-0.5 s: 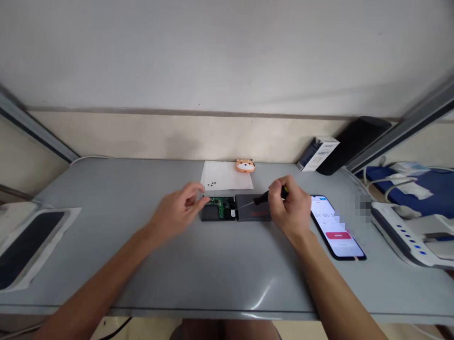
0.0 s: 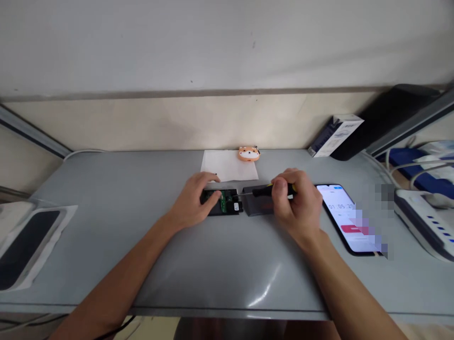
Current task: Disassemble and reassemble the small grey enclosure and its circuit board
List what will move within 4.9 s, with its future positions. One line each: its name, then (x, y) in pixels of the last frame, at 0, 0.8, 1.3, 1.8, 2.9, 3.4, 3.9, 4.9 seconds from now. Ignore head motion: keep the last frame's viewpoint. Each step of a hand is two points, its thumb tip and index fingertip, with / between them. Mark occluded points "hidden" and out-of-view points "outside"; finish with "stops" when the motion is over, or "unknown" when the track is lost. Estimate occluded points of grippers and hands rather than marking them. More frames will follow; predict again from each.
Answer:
black and yellow screwdriver: (268, 191) (254, 180) (258, 184) (260, 182) (282, 161) (281, 165) (242, 177) (220, 174)
left hand: (216, 191)/(219, 184) (223, 209)/(229, 197) unknown
right hand: (277, 179)/(276, 192) (256, 165)/(261, 178) (267, 168)/(269, 181) (273, 164)/(269, 176) (305, 146)/(296, 151) (306, 146)/(286, 156) (254, 163)/(247, 166) (218, 143)/(226, 151)

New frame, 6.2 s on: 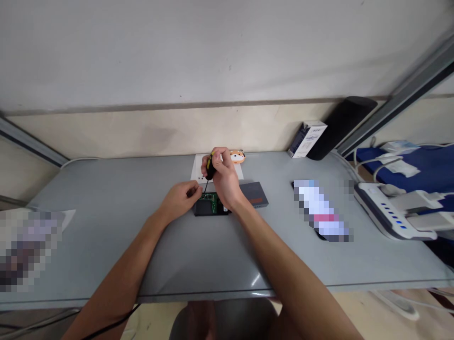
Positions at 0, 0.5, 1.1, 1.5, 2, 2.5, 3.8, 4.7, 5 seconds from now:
right hand: (214, 147)/(214, 158) (211, 148)/(215, 160) (220, 147)/(221, 159) (222, 145)/(209, 159) (220, 146)/(213, 157) (217, 145)/(213, 161) (227, 140)/(214, 158) (219, 145)/(215, 159) (222, 144)/(220, 158)

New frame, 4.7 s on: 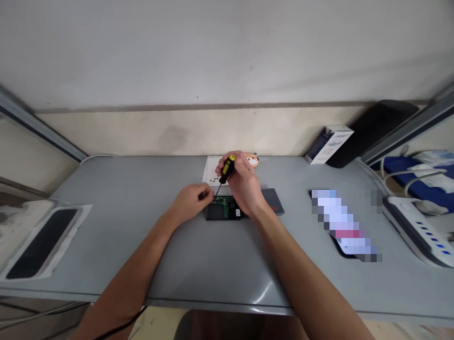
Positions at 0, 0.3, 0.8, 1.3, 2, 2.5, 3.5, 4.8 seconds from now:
right hand: (238, 148)/(231, 162) (241, 147)/(236, 161) (244, 146)/(237, 162) (243, 148)/(237, 162) (255, 144)/(231, 167) stops

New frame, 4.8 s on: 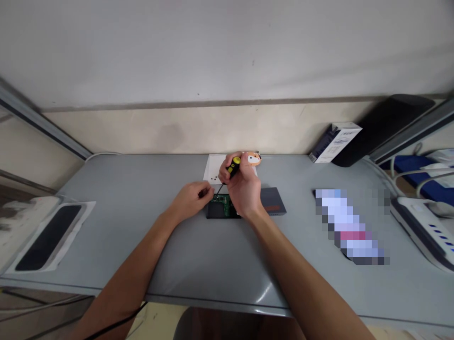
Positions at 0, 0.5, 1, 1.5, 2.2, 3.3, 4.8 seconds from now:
black and yellow screwdriver: (231, 171) (231, 171) (233, 170) (230, 172) (232, 171) (279, 157) (282, 156)
green circuit board: (226, 205) (226, 205) (226, 205) (226, 205) (226, 205) (226, 205) (243, 228)
dark grey enclosure base tray: (223, 209) (224, 207) (225, 208) (223, 209) (224, 209) (240, 210) (240, 210)
left hand: (213, 190)/(205, 199) (213, 190)/(205, 199) (213, 190)/(205, 199) (214, 190)/(205, 199) (213, 190)/(205, 199) (233, 175)/(233, 178) (246, 237)/(257, 212)
right hand: (252, 143)/(229, 167) (254, 143)/(229, 167) (252, 142)/(230, 166) (253, 142)/(228, 168) (260, 141)/(231, 165) (327, 128)/(289, 148) (283, 141)/(272, 164)

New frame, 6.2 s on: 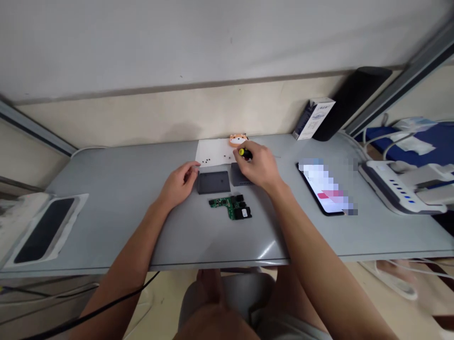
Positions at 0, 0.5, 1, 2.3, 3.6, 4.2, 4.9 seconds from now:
black and yellow screwdriver: (247, 154) (244, 161) (246, 164) (250, 215) (277, 150) (251, 153) (262, 153)
green circuit board: (233, 206) (233, 206) (233, 206) (227, 212) (217, 183) stops
left hand: (196, 171)/(200, 169) (200, 175)/(203, 172) (200, 176)/(203, 172) (190, 174)/(195, 175) (193, 173)/(198, 170) (222, 193)/(225, 171) (224, 194)/(224, 175)
right hand: (235, 152)/(234, 156) (237, 163)/(236, 164) (239, 167)/(239, 168) (234, 226)/(228, 205) (289, 130)/(270, 142) (252, 139)/(251, 153) (275, 132)/(264, 149)

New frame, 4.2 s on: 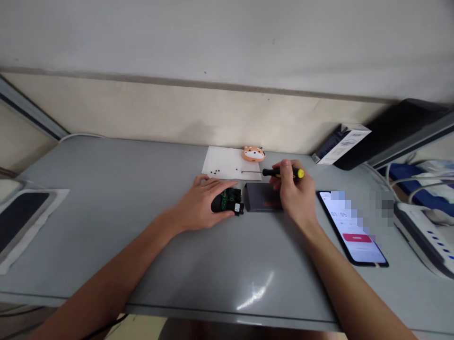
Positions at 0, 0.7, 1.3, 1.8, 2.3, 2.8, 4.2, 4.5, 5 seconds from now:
black and yellow screwdriver: (275, 172) (288, 174) (279, 181) (277, 183) (276, 184) (271, 167) (261, 170) (261, 172) (251, 179)
left hand: (232, 212)/(238, 186) (233, 214)/(237, 190) (229, 192)/(228, 197) (228, 192)/(227, 196) (227, 192)/(225, 197) (232, 209)/(235, 186) (230, 212)/(231, 204) (229, 212)/(230, 204) (230, 211)/(226, 200)
right hand: (283, 157)/(273, 171) (311, 153)/(291, 170) (296, 157)/(281, 177) (294, 157)/(277, 176) (289, 159)/(276, 179) (276, 142)/(270, 168) (281, 143)/(252, 155) (274, 148)/(269, 165) (261, 156)/(261, 168)

